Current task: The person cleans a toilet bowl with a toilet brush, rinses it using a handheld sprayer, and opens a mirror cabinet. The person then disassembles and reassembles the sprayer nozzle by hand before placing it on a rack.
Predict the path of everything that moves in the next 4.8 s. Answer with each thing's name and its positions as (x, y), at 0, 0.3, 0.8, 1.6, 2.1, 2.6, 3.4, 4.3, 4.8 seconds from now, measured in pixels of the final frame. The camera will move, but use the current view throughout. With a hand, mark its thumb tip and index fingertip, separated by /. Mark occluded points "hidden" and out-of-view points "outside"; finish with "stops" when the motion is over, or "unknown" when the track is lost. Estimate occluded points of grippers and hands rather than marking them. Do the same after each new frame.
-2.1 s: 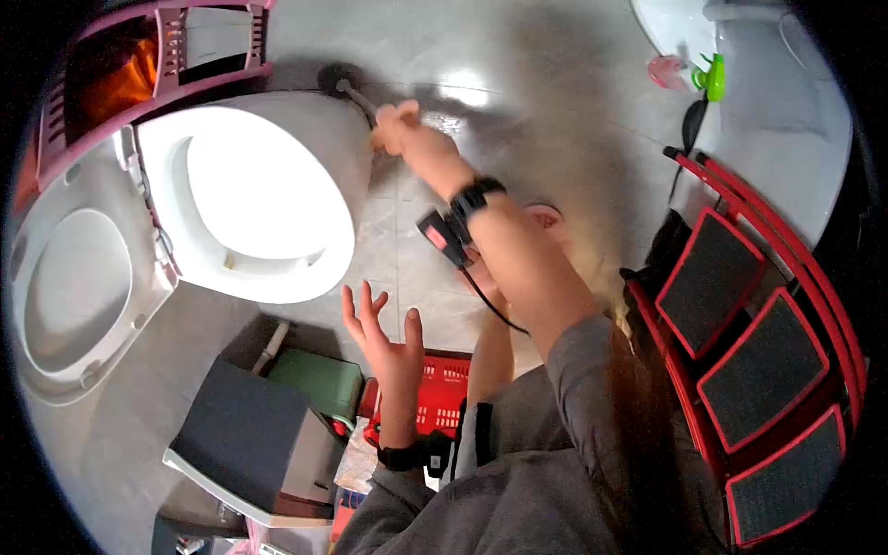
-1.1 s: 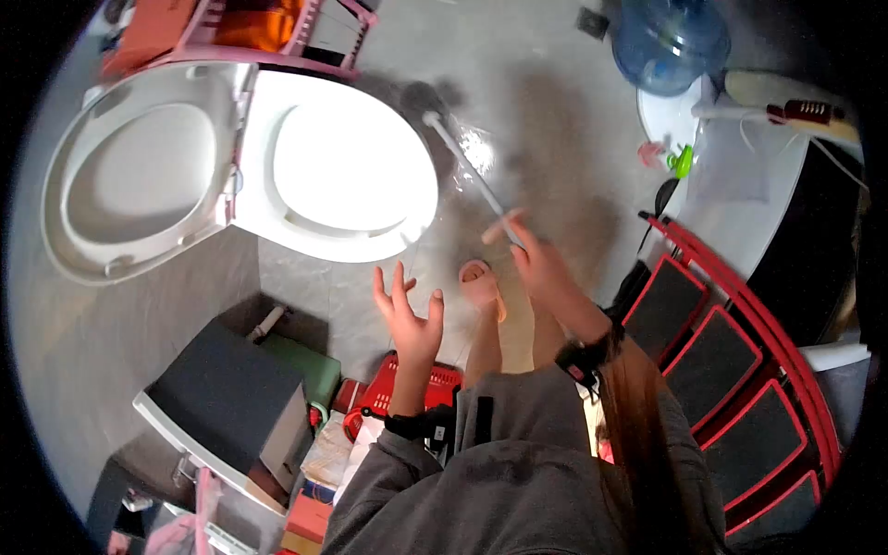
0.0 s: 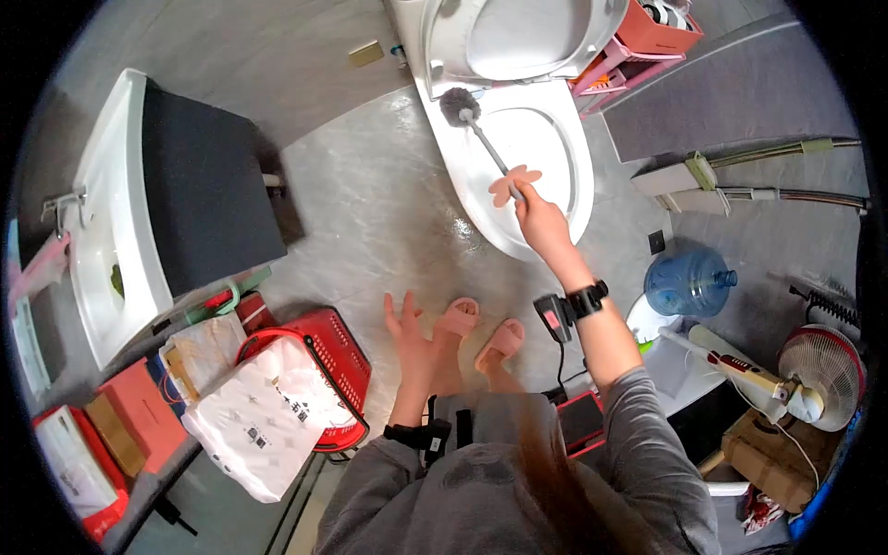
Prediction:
gray toilet brush with pink flower guard: (494, 155) (492, 151) (497, 131) (558, 131) (575, 138) (594, 136) (619, 124) (607, 72) (586, 68)
left hand: (440, 317)/(409, 287) (433, 315)/(400, 286) (416, 305)/(380, 277) (481, 64)/(474, 15) outside outside outside (421, 5)/outside (311, 272)/(274, 219)
right hand: (520, 200)/(518, 182) (527, 188)/(523, 170) (532, 168)/(530, 152) (581, 155)/(573, 152) (599, 180)/(594, 164) (600, 169)/(606, 155) (636, 172)/(636, 156) (646, 186)/(647, 144) (626, 174)/(629, 135)

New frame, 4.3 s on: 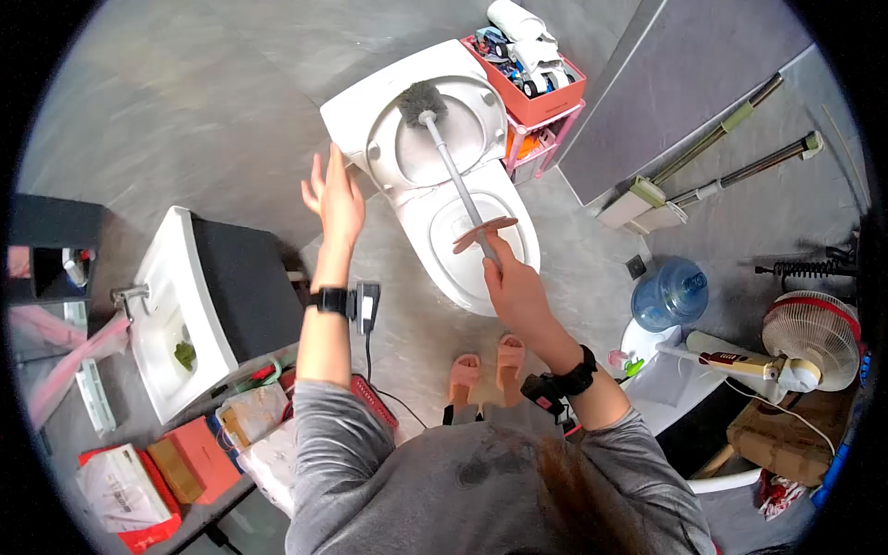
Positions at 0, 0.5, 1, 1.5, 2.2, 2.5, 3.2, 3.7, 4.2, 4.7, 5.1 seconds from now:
gray toilet brush with pink flower guard: (461, 187) (448, 190) (463, 177) (515, 272) (512, 319) (503, 285) stops
black handheld sprayer with coiled hose: (763, 269) (763, 269) (763, 269) (763, 269) (763, 269) (763, 269) (763, 269) (763, 269) (763, 269) (763, 269) (743, 267)
left hand: (347, 180)/(335, 144) (321, 342)/(297, 315) (295, 363)/(268, 341) (336, 343)/(315, 315) (399, 379)/(391, 352) (404, 386)/(395, 361) (474, 328)/(469, 293) (634, 330)/(636, 295) (712, 325)/(716, 296) (774, 258)/(771, 259) (740, 259)/(741, 270)
right hand: (490, 261)/(489, 231) (474, 258)/(472, 232) (488, 242)/(489, 215) (540, 333)/(547, 310) (523, 355)/(528, 338) (523, 331)/(525, 316) (642, 375)/(665, 354) (712, 407)/(726, 398) (780, 354)/(790, 340) unknown

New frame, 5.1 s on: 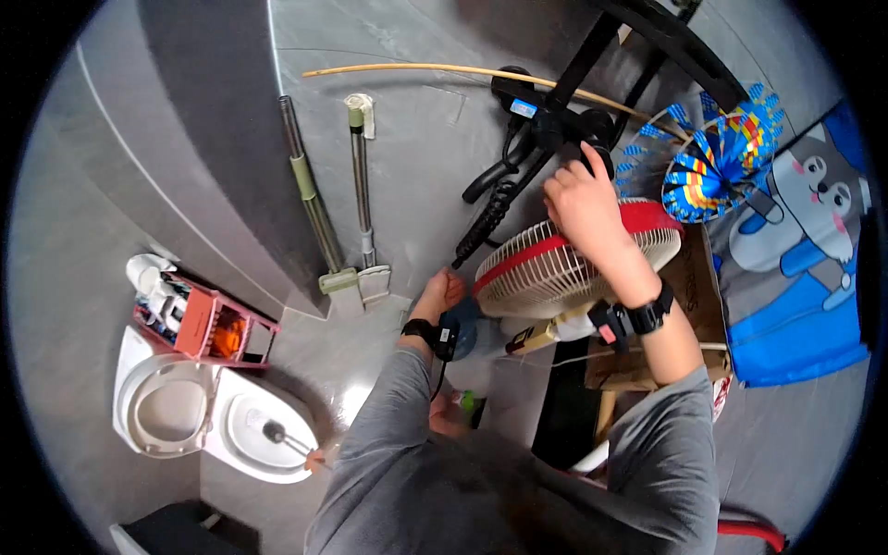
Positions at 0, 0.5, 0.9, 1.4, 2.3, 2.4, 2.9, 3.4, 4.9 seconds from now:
black handheld sprayer with coiled hose: (455, 266) (431, 260) (311, 333) (322, 423) (343, 449) (339, 448) (277, 411) (219, 401) (173, 487)
left hand: (444, 265)/(456, 271) (424, 252)/(429, 250) (293, 322)/(301, 319) (302, 411)/(312, 413) (323, 433)/(335, 439) (321, 429)/(334, 435) (280, 464)/(294, 459) (289, 543)/(296, 534) outside
right hand: (555, 195)/(558, 191) (551, 193)/(551, 193) (546, 190)/(544, 194) (538, 190)/(534, 179) (351, 452)/(342, 446) (345, 447)/(337, 442) (286, 410)/(289, 401) (224, 392)/(225, 380) (170, 461)/(167, 446)

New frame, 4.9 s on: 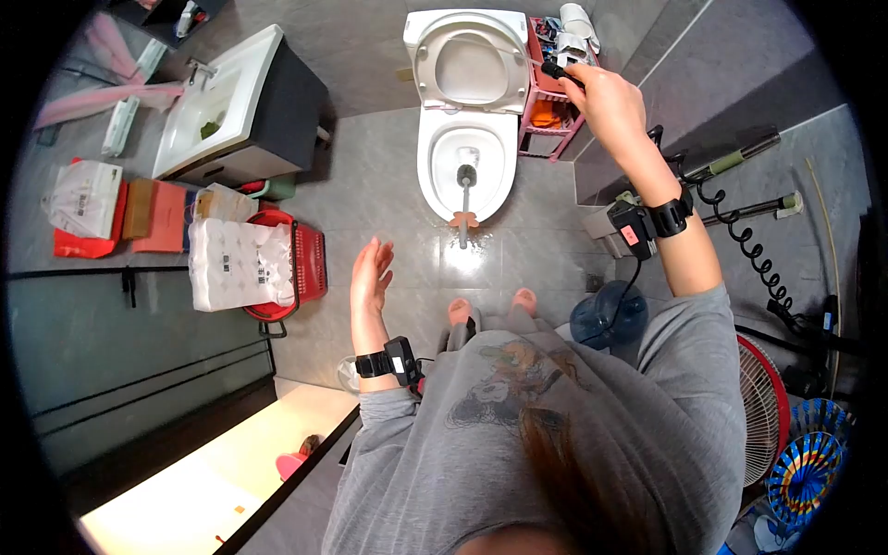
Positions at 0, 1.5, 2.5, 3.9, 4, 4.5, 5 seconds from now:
black handheld sprayer with coiled hose: (563, 75) (566, 85) (561, 132) (516, 131) (514, 132) (529, 141) (553, 149)
right hand: (568, 75)/(576, 72) (567, 86)/(576, 85) (562, 132)/(573, 135) (517, 134)/(528, 134) (517, 135)/(528, 136) (530, 143)/(539, 143) (554, 150)/(563, 151)

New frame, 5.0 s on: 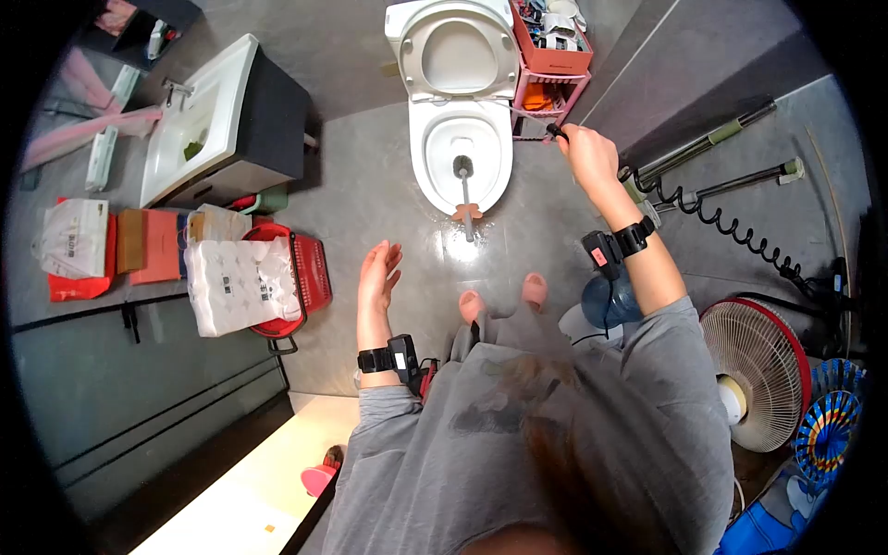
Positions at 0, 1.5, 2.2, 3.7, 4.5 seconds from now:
black handheld sprayer with coiled hose: (559, 133) (579, 192) (563, 241) (517, 188) (554, 160)
left hand: (385, 238)/(387, 240) (418, 250)/(415, 252) (412, 262)/(414, 264) unknown
right hand: (561, 135)/(570, 135) (581, 193)/(587, 195) (563, 243)/(572, 242) (516, 191)/(524, 189) (553, 162)/(561, 163)

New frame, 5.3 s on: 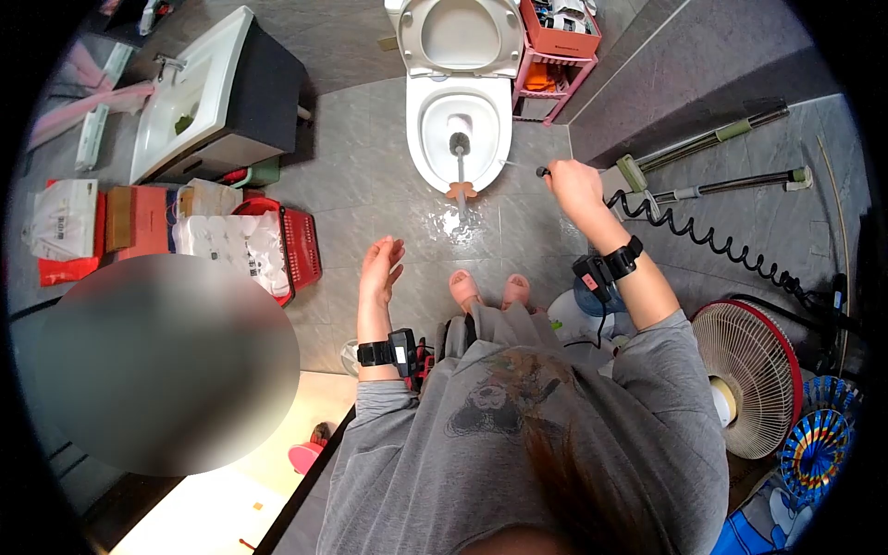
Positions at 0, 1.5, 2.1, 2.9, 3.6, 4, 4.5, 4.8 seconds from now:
black handheld sprayer with coiled hose: (547, 173) (612, 163) (620, 150) (597, 185) (541, 213) (468, 230) (411, 231) (401, 218)
left hand: (389, 233)/(390, 235) (451, 206)/(437, 211) (447, 211)/(437, 215) (452, 214)/(438, 218) (412, 233)/(408, 235) (355, 265)/(362, 264) (314, 276)/(329, 273) (312, 280)/(324, 277)
right hand: (553, 173)/(557, 175) (615, 162)/(614, 165) (622, 149)/(621, 155) (601, 183)/(602, 188) (546, 220)/(544, 221) (475, 231)/(475, 230) (411, 232)/(417, 230) (401, 223)/(405, 216)

